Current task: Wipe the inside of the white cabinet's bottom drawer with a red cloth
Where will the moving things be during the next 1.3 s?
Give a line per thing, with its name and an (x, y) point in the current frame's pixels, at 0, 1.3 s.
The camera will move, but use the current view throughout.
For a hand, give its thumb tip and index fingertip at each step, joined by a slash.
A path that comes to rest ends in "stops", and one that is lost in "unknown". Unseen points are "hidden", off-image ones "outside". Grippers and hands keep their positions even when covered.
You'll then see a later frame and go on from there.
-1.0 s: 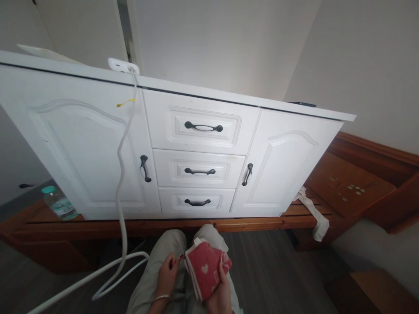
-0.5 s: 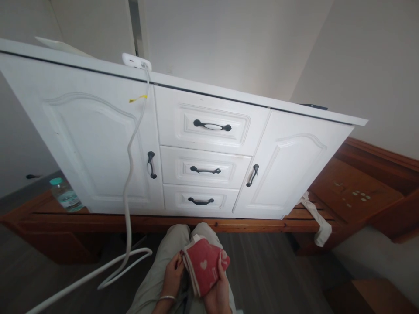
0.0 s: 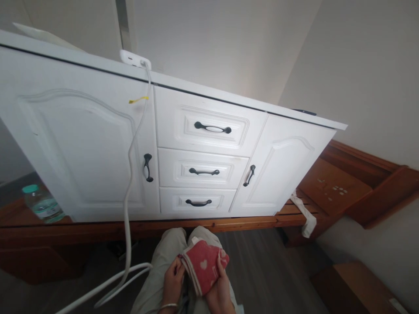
left hand: (186, 258)/(177, 272) (190, 219)/(192, 221)
right hand: (218, 256)/(207, 255) (221, 262)/(216, 257)

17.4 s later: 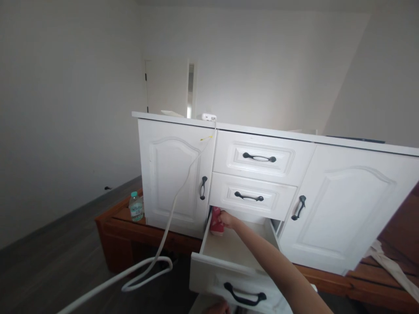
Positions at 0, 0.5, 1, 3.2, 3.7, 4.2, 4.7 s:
red cloth with white hearts: hidden (215, 255) (274, 271) (367, 288) (314, 302) (268, 313) outside
white drawer with black handle: (244, 290) (244, 290) (244, 290) (244, 290) (242, 273) (240, 230) (240, 228)

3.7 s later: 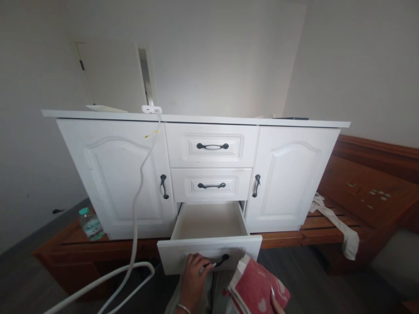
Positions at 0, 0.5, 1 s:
red cloth with white hearts: (267, 261) (234, 284) (233, 286)
white drawer with black handle: (210, 257) (210, 219) (210, 217)
left hand: (211, 263)/(212, 266) (211, 221)/(212, 222) (212, 218)/(211, 219)

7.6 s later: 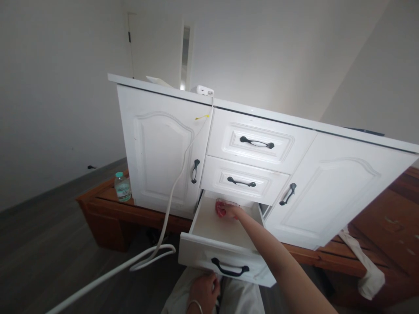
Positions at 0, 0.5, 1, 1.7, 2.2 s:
red cloth with white hearts: hidden (235, 239) (225, 224) (211, 206) hidden

